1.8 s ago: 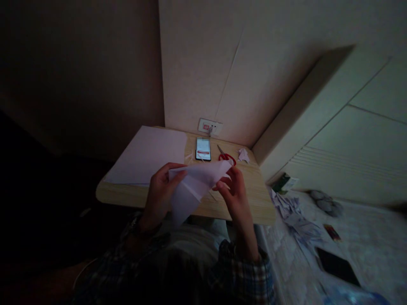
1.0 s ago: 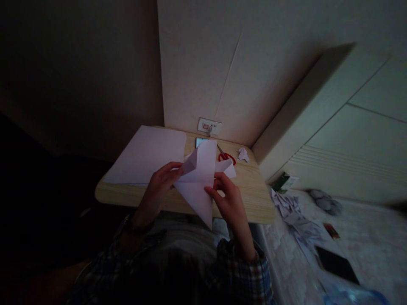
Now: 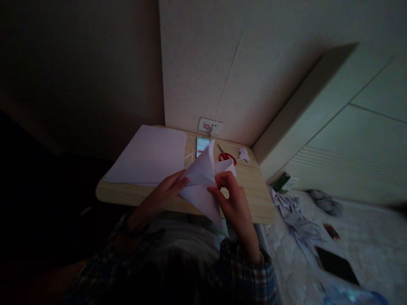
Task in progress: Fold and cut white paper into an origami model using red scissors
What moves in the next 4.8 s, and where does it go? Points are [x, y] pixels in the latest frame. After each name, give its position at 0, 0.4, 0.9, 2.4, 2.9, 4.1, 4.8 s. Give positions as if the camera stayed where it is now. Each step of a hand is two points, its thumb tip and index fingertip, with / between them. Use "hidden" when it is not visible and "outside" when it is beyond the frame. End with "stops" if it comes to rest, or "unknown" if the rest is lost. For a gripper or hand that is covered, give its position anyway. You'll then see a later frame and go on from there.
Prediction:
white paper folded into a triangle: [201, 183] [202, 180] [196, 181] [202, 182] [204, 182] [201, 183] [193, 193]
left hand: [193, 178]/[197, 178] [195, 177]/[197, 175] [167, 161]/[184, 165] [194, 177]/[196, 180] [192, 185]/[192, 183] [193, 184]/[189, 186] [191, 181]/[183, 184]
right hand: [211, 186]/[215, 183] [211, 184]/[216, 176] [212, 184]/[218, 176] [212, 182]/[219, 179] [215, 181]/[224, 177] [211, 180]/[211, 189] [202, 187]/[202, 196]

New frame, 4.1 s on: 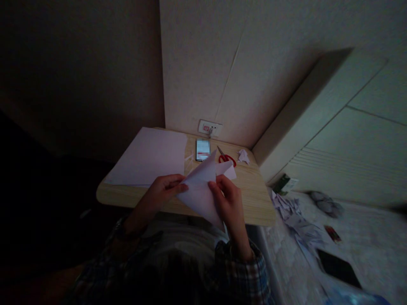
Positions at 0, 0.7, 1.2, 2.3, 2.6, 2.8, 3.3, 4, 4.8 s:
white paper folded into a triangle: [201, 185] [193, 194] [190, 194] [196, 187] [199, 181] [192, 191] [193, 176] [196, 178] [207, 184]
left hand: [193, 185]/[189, 187] [191, 183]/[183, 186] [190, 175]/[187, 173] [184, 169]/[183, 171] [176, 170]/[181, 179] [183, 164]/[194, 178] [188, 171]/[187, 168] [193, 173]/[190, 169] [192, 176]/[192, 177]
right hand: [211, 182]/[211, 190] [201, 189]/[202, 198] [200, 191]/[204, 202] [208, 184]/[206, 191] [222, 181]/[214, 179] [219, 189]/[210, 185] [220, 185]/[217, 174] [209, 182]/[209, 194] [219, 191]/[214, 185]

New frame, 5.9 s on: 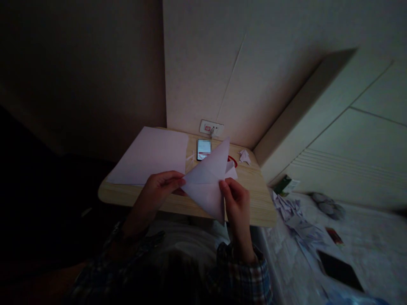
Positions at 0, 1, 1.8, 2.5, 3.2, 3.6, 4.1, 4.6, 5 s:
white paper folded into a triangle: [208, 182] [209, 181] [208, 182] [204, 183] [199, 186] [197, 187] [195, 187] stops
left hand: [192, 179]/[188, 182] [191, 179]/[187, 179] [191, 181]/[189, 182] [196, 184]/[192, 187] [196, 179]/[192, 181] [197, 176]/[189, 178] [195, 174]/[189, 171] [193, 170]/[188, 168] [190, 168]/[186, 168]
right hand: [220, 181]/[218, 193] [224, 180]/[221, 192] [222, 181]/[219, 192] [217, 182]/[213, 193] [213, 183]/[210, 194] [210, 184]/[207, 195] [209, 186]/[206, 196] stops

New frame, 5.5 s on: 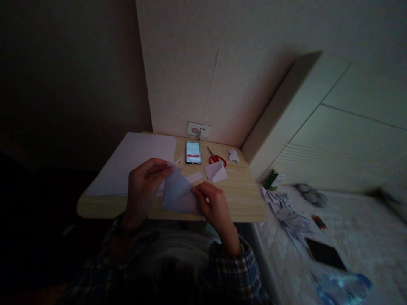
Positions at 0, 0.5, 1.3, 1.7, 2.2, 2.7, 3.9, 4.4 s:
white paper folded into a triangle: [179, 192] [177, 192] [181, 188] [188, 183] [193, 183] [193, 183] [185, 192] [182, 193]
left hand: [174, 168]/[170, 166] [170, 163]/[167, 163] [179, 164]/[174, 158] [188, 178]/[182, 174] [189, 184]/[186, 180] [184, 184]/[178, 187] [184, 182]/[178, 185] [187, 176]/[182, 176]
right hand: [194, 190]/[194, 201] [192, 190]/[193, 201] [195, 186]/[193, 197] [199, 183]/[196, 194] [203, 181]/[200, 193] [202, 181]/[204, 195] [194, 187]/[197, 200] [191, 189]/[196, 203]

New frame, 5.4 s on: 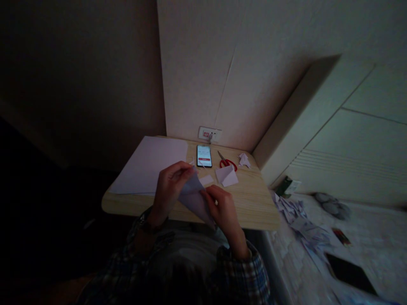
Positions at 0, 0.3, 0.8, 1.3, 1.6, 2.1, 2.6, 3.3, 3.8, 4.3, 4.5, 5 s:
white paper folded into a triangle: [194, 196] [194, 196] [202, 189] [205, 183] [205, 183] [205, 183] [200, 183] [203, 179] [206, 175] [208, 177] [210, 177] [203, 182]
left hand: [195, 169]/[194, 173] [195, 169]/[193, 171] [194, 172]/[194, 170] [189, 180]/[186, 185] [187, 180]/[186, 187] [188, 178]/[186, 182] [191, 177]/[188, 176] [198, 183]/[193, 182] [201, 186]/[197, 185] [198, 184]/[198, 188] [196, 183]/[193, 192] [194, 178]/[192, 171]
right hand: [203, 192]/[205, 205] [203, 191]/[204, 203] [209, 185]/[206, 194] [214, 182]/[215, 195] [213, 182]/[214, 195] [215, 182]/[218, 197] [206, 186]/[208, 201] [206, 185]/[203, 199] [209, 184]/[205, 199] [206, 186]/[206, 198] [208, 186]/[208, 199] [203, 190]/[205, 204]

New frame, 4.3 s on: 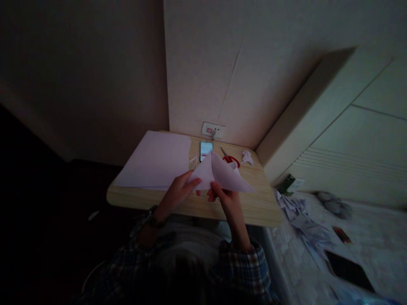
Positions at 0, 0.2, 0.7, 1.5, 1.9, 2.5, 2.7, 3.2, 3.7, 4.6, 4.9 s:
white paper folded into a triangle: [212, 172] [214, 172] [207, 177] [199, 175] [202, 179] [203, 186] [201, 187] [199, 185] [202, 187] [204, 190] [204, 190]
left hand: [203, 179]/[202, 183] [200, 178]/[197, 187] [199, 172]/[197, 166] [192, 164]/[190, 166] [204, 169]/[204, 173] [205, 171]/[204, 174] [202, 170]/[201, 173] [196, 167]/[196, 171] [202, 170]/[202, 171] [207, 175]/[205, 177] [207, 174]/[204, 176]
right hand: [211, 181]/[210, 193] [213, 181]/[212, 194] [208, 184]/[209, 198] [220, 182]/[220, 179] [208, 173]/[207, 174] [208, 175]/[209, 180] [207, 175]/[207, 179] [208, 178]/[207, 182] [214, 177]/[211, 182] [210, 176]/[209, 180] [209, 176]/[209, 179]

